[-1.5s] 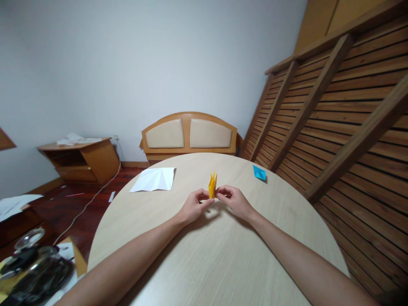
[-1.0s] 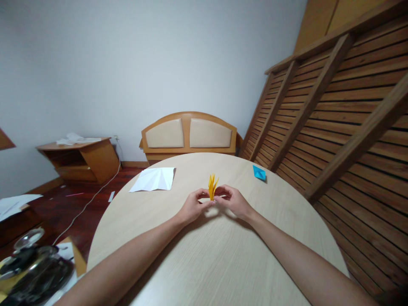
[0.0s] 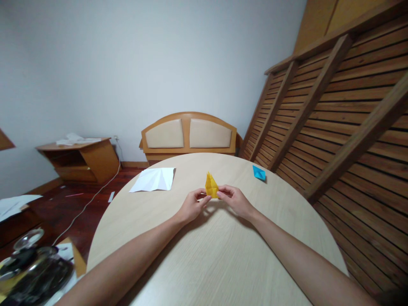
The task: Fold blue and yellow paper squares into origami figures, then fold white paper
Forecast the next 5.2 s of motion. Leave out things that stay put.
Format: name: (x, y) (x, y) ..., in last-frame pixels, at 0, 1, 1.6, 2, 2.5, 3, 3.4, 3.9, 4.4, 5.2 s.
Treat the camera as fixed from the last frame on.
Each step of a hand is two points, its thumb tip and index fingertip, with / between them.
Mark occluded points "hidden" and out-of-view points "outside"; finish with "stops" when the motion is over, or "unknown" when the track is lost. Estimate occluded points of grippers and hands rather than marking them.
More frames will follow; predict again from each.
yellow origami crane: (212, 187) (213, 191) (215, 196) (216, 203) (217, 208) (216, 207) (214, 198) (214, 200) (213, 196) (213, 193)
left hand: (214, 197)/(214, 196) (215, 198)/(211, 199) (215, 203)/(216, 206) (217, 208)/(215, 208) (220, 212)/(217, 212) (217, 210)/(215, 211) (216, 200)/(214, 203) (213, 197)/(213, 205) (212, 194)/(214, 198) (210, 196)/(207, 194)
right hand: (216, 193)/(212, 193) (213, 199)/(214, 198) (212, 203)/(216, 201) (212, 203)/(215, 204) (212, 199)/(217, 205) (216, 189)/(214, 196) (212, 198)/(211, 202) (215, 199)/(210, 200) (214, 199)/(214, 189) (216, 196)/(218, 193)

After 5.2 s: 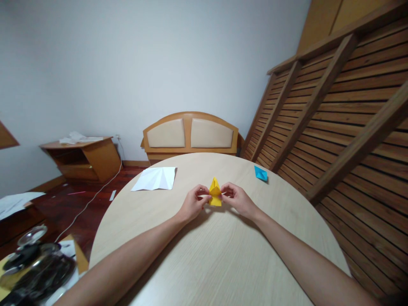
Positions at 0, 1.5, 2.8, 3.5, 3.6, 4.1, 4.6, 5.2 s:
left hand: (212, 196)/(209, 194) (215, 196)/(211, 191) (210, 195)/(215, 192) (213, 193)/(213, 194) (212, 193)/(212, 194) (211, 197)/(213, 195) stops
right hand: (218, 196)/(220, 193) (216, 197)/(221, 189) (221, 196)/(216, 190) (217, 194)/(215, 193) (217, 194)/(216, 194) (218, 197)/(218, 197) (216, 200)/(217, 199) (214, 205)/(215, 200)

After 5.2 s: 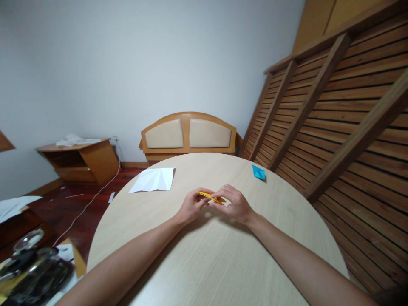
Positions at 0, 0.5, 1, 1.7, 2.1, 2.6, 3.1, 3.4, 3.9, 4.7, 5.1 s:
yellow origami crane: (212, 198) (211, 194) (211, 196) (213, 196) (214, 198) (213, 204) (213, 206) stops
right hand: (211, 204)/(212, 199) (214, 197)/(213, 197) (215, 195)/(214, 197) (215, 193)/(214, 194) (215, 195)/(215, 197) (215, 197)/(213, 197) (216, 193)/(212, 191) (217, 193)/(213, 194) (217, 193)/(215, 193) (220, 197)/(213, 195) (220, 196)/(217, 197)

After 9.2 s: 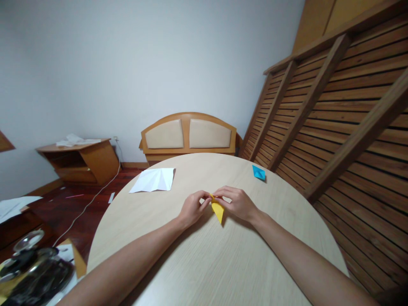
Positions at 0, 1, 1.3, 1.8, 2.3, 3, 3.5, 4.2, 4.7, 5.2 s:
yellow origami crane: (218, 209) (220, 210) (219, 209) (219, 210) (219, 204) (257, 180) (267, 184) stops
right hand: (217, 198)/(211, 199) (215, 198)/(215, 194) (216, 198)/(214, 191) (216, 199)/(213, 192) (221, 194)/(218, 185) (262, 172)/(265, 170) (272, 178)/(275, 174) (269, 180)/(274, 176) (273, 173)/(276, 176) (268, 179)/(274, 177)

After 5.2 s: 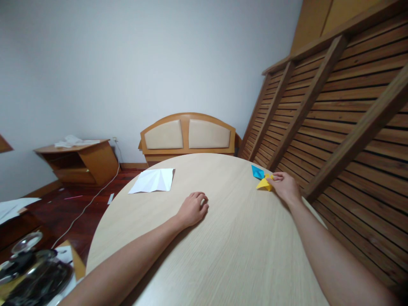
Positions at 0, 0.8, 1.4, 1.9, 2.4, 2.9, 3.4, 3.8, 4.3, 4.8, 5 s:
yellow origami crane: (266, 184) (236, 185) (209, 197) (208, 194) (213, 196) (214, 197) (214, 197) (214, 197) (214, 200) (229, 186) (253, 176)
left hand: (207, 205)/(208, 202) (216, 207)/(210, 194) (214, 206)/(210, 190) (213, 201)/(210, 190) (217, 203)/(214, 192) (215, 205)/(212, 191) (217, 207)/(213, 191) (216, 207)/(213, 191) (216, 210)/(214, 192) stops
right hand: (267, 179)/(273, 177) (240, 180)/(243, 181) (212, 196)/(215, 197) (219, 198)/(218, 196) (214, 207)/(218, 197) (216, 207)/(219, 196) (216, 208)/(219, 195) (217, 207)/(216, 193) (218, 195)/(221, 197) (233, 182)/(235, 177) (259, 173)/(263, 168)

